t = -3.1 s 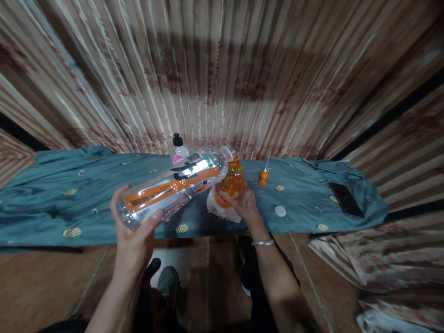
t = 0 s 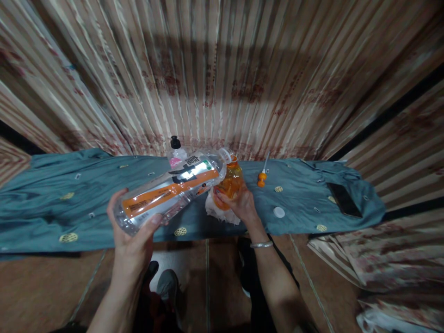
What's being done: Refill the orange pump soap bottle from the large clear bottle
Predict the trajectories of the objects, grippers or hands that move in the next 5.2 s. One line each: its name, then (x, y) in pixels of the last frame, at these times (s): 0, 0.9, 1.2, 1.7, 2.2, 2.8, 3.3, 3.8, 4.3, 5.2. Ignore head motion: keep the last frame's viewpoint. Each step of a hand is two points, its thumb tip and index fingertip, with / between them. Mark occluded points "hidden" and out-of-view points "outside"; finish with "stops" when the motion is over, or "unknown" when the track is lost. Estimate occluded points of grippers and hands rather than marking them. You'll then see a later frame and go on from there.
left hand: (165, 214)/(125, 192) (162, 214)/(125, 190) (162, 214)/(125, 192) (165, 215)/(130, 194) (166, 215)/(132, 194) (166, 215)/(131, 195) (168, 215)/(131, 194) (168, 213)/(132, 193) stops
right hand: (219, 193)/(229, 180) (219, 194)/(229, 181) (219, 193)/(230, 181) (219, 193)/(230, 182) (219, 192)/(231, 181) (219, 193)/(231, 182) (218, 192)/(234, 178) (217, 192)/(236, 174) (222, 187)/(231, 177) (219, 185)/(231, 172)

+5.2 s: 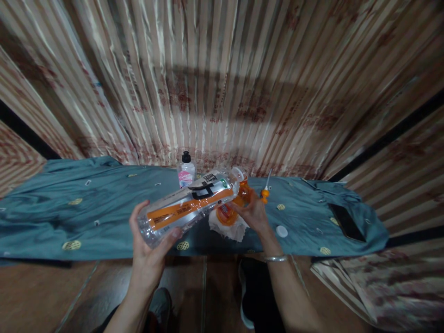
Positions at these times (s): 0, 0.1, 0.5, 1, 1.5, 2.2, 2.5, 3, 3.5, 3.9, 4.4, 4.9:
right hand: (226, 200)/(237, 188) (225, 201)/(237, 186) (235, 193)/(236, 180) (232, 194)/(239, 180) (225, 199)/(238, 180) stops

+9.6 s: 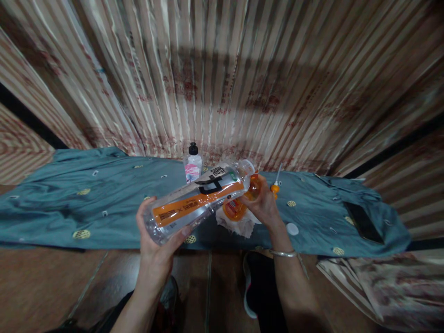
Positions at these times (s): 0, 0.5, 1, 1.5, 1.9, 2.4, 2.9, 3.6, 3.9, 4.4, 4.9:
left hand: (191, 225)/(154, 200) (193, 227)/(153, 200) (193, 226)/(151, 200) (193, 228)/(151, 200) (195, 232)/(150, 199) (197, 234)/(151, 198) (196, 231)/(150, 197) (196, 232)/(150, 198) (197, 232)/(150, 199) (185, 224)/(153, 201) (184, 217)/(155, 200)

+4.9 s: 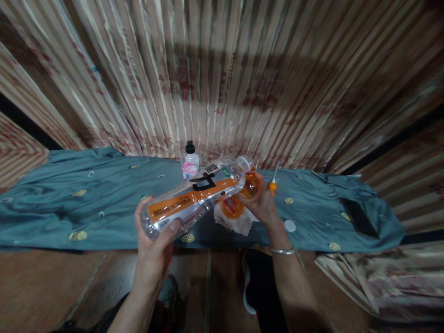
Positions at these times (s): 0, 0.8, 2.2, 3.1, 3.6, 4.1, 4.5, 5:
left hand: (181, 216)/(151, 200) (184, 217)/(152, 199) (189, 230)/(150, 202) (194, 232)/(152, 204) stops

